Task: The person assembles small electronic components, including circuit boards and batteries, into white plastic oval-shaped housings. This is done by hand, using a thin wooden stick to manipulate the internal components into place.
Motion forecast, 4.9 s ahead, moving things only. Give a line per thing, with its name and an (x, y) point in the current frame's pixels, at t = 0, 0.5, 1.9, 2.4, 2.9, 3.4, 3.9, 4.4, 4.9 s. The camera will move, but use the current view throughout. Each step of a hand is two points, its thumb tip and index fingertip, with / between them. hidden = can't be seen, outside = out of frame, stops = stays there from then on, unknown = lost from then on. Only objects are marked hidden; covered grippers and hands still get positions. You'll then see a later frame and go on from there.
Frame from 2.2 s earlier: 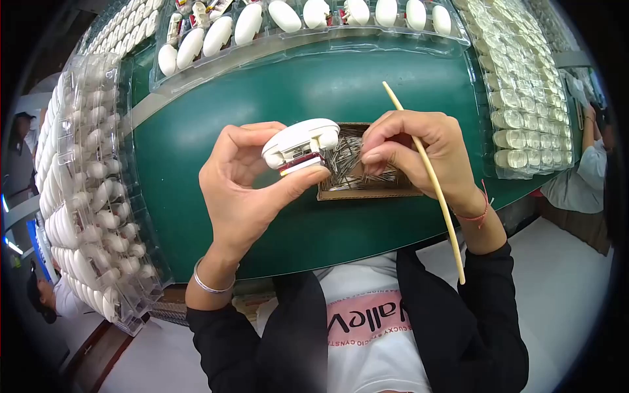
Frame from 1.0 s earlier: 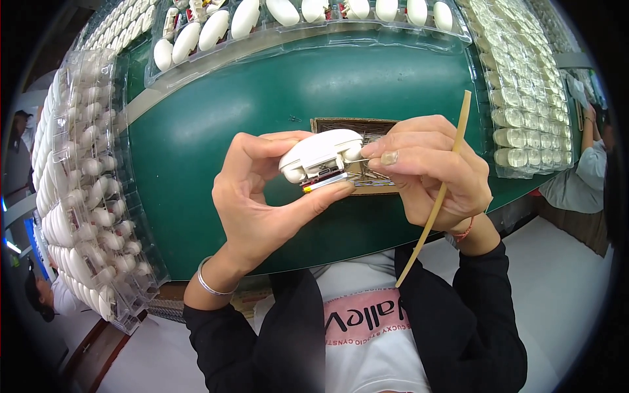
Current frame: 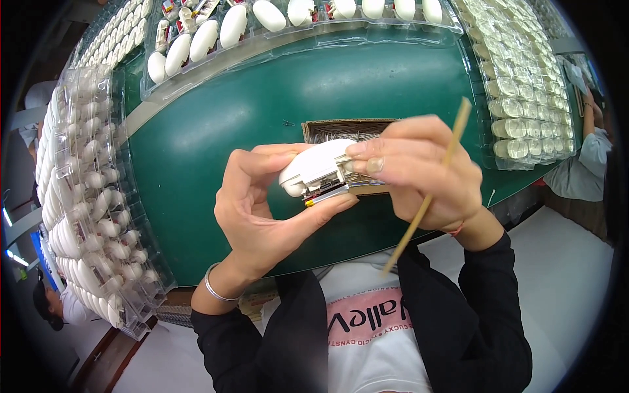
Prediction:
thin wooden stick: (433, 187) (410, 203) (415, 111) (428, 118) (429, 120) (433, 115) (431, 124) (421, 124) (411, 127)
assembled white oval device: (318, 170) (307, 167) (300, 177) (300, 175) (301, 178) (308, 168) (300, 162) (316, 166) (313, 167)
small metal pin: (345, 161) (338, 155) (350, 155) (343, 154) (343, 159) (345, 150) (337, 149) hidden hidden
left hand: (343, 202)/(295, 160) (336, 194)/(287, 156) (340, 215)/(297, 159) (339, 212)/(295, 159) (339, 205)/(294, 164) (338, 197)/(302, 145) (324, 182)/(293, 135) (343, 191)/(307, 137) (345, 192)/(305, 145)
right hand: (380, 162)/(377, 165) (363, 166)/(367, 156) (421, 103)/(388, 122) (416, 124)/(395, 128) (407, 128)/(392, 131) (411, 124)/(396, 127) (402, 129)/(387, 133) (389, 130)/(384, 134) (389, 130)/(394, 139)

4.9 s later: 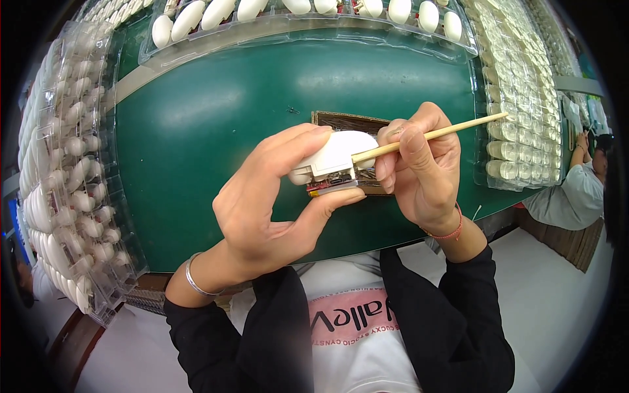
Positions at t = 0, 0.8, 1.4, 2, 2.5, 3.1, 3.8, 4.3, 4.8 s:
thin wooden stick: (429, 136) (433, 137) (443, 173) (431, 181) (486, 168) (499, 159) (474, 144) (486, 202) (550, 159)
assembled white oval device: (333, 159) (337, 162) (335, 152) (347, 136) (429, 100) outside outside stops
white base with circuit board: hidden hidden hidden outside outside outside (421, 31) (352, 122) (327, 160)
left hand: (349, 190)/(320, 135) (349, 193)/(319, 136) (341, 179)/(316, 124) (317, 153)/(298, 102) (401, 126)/(427, 61) outside (411, 27)/(407, 23) (335, 128)/(350, 91) (316, 152)/(323, 113)
right hand: (409, 135)/(409, 144) (415, 129)/(407, 142) (398, 136)/(369, 118) (357, 157)/(358, 137) (426, 122)/(424, 104) (473, 100)/(467, 64) (449, 97)/(474, 62) (460, 148)/(463, 129) (553, 142)/(554, 136)

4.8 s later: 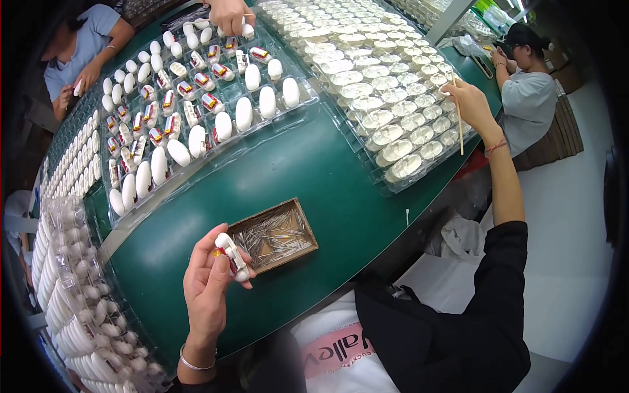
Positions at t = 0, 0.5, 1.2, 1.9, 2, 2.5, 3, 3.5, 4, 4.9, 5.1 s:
thin wooden stick: (459, 113) (363, 180) (284, 232) (293, 229) (297, 228) (295, 235) (294, 241) (294, 243) (290, 245) (308, 248) (307, 249)
white base with circuit board: (232, 257) (233, 271) (220, 257) (219, 254) (220, 255) (221, 255) (224, 259) (226, 264) (230, 264) (256, 283) (244, 280)
white oval cover shell: hidden (293, 199) (239, 223) (242, 226) (244, 226) (244, 234) (243, 241) (242, 245) (240, 245) (260, 272) (245, 268)
left hand: (222, 257)/(224, 228) (236, 284)/(239, 254) (235, 273)/(223, 241) (213, 261)/(224, 235) (214, 263)/(227, 237) (224, 268)/(222, 239) (224, 279)/(221, 247) (223, 286)/(222, 251) (237, 288)/(222, 256) (270, 295)/(253, 258) (262, 290)/(237, 261)
right hand: (451, 97)/(448, 92) (313, 204)/(299, 188) (250, 230)/(223, 197) (252, 233)/(227, 207) (252, 233)/(230, 205) (250, 242)/(229, 212) (250, 251)/(231, 221) (252, 256)/(228, 226) (251, 255)/(230, 230) (263, 275)/(239, 257) (260, 263)/(244, 249)

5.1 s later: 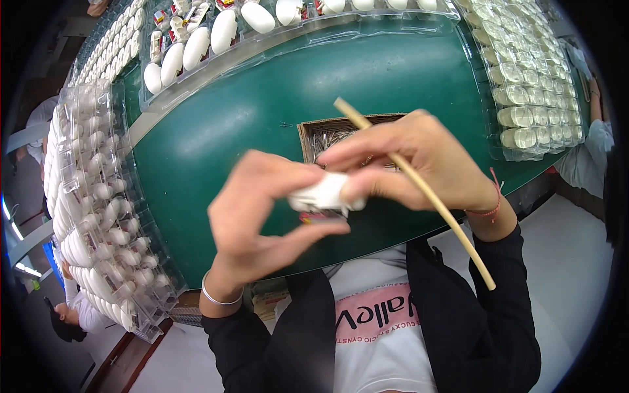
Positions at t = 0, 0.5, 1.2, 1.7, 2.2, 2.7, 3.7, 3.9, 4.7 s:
thin wooden stick: (427, 191) (370, 170) (367, 162) (386, 167) (395, 173) (399, 168) (404, 189) (402, 188) (386, 183)
white base with circuit board: (324, 208) (300, 169) (281, 161) (277, 160) (277, 159) (276, 159) (310, 178) (311, 180) (303, 176)
white oval cover shell: (326, 190) (298, 148) (278, 141) (273, 139) (274, 139) (273, 139) (309, 157) (310, 158) (300, 152)
small metal pin: hidden hidden hidden hidden (336, 157) (333, 147) (339, 166) (339, 167) (322, 155)
left hand: (335, 224)/(320, 178) (322, 186)/(284, 143) (303, 177)/(264, 138) (297, 174)/(259, 138) (299, 174)/(260, 137) (297, 173)/(261, 138) (330, 199)/(290, 147) (334, 205)/(294, 151) (329, 198)/(284, 149)
right hand: (352, 188)/(334, 161) (364, 160)/(364, 149) (349, 159)/(347, 149) (346, 152)/(343, 143) (346, 163)/(347, 152) (352, 158)/(340, 144) (352, 176)/(358, 161) (349, 176)/(358, 161) (342, 164)/(335, 141)

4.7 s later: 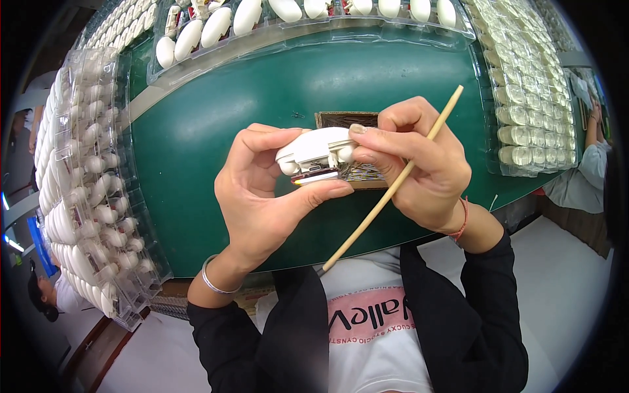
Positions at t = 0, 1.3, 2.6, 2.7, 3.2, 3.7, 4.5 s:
thin wooden stick: (400, 181) (412, 107) (413, 123) (416, 124) (432, 129) (418, 128) (417, 131)
white base with circuit board: (316, 165) (316, 174) (326, 182) (327, 182) (322, 178) (326, 188) (327, 189)
white oval cover shell: (316, 141) (313, 150) (323, 158) (325, 159) (322, 155) (326, 162) (329, 164)
left hand: (339, 190)/(302, 136) (340, 195)/(296, 145) (344, 196)/(303, 153) (345, 196)/(304, 154) (347, 204)/(306, 147) (349, 201)/(305, 157) (348, 194)/(312, 158)
right hand: (357, 158)/(358, 134) (414, 98)/(380, 113) (386, 128)/(376, 137) (386, 132)/(376, 139) (408, 138)/(395, 129) (391, 127)/(402, 141) (386, 127)/(397, 143)

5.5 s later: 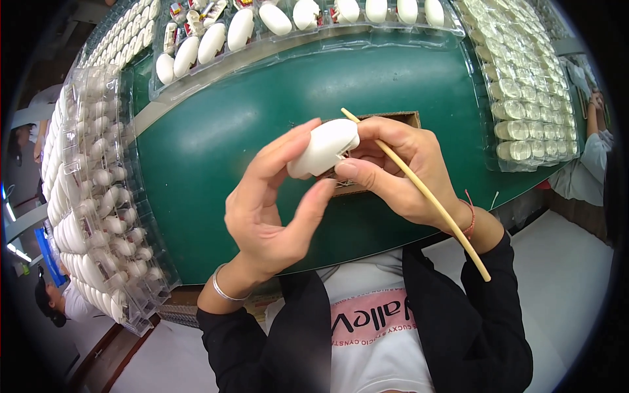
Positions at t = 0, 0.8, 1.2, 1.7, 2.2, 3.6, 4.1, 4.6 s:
thin wooden stick: (426, 193) (477, 157) (470, 157) (456, 157) (441, 167) hidden (474, 152) (444, 155)
white oval cover shell: (323, 146) outside outside outside stops
white base with circuit board: hidden hidden hidden outside (350, 120) (316, 154) (325, 128) (314, 116)
white oval cover shell: hidden hidden hidden hidden hidden hidden (385, 120) (364, 88)
left hand: (336, 191)/(304, 140) outside outside outside (337, 140)/(330, 119) (313, 153)/(315, 119) (326, 136)/(345, 107) (341, 143)/(323, 102)
right hand: (342, 175)/(335, 146) (433, 87)/(426, 53) (425, 96)/(423, 62) (411, 94)/(405, 67) (376, 131)/(373, 97) (564, 102)/(564, 101) (404, 134)/(405, 118) (368, 110)/(358, 68)

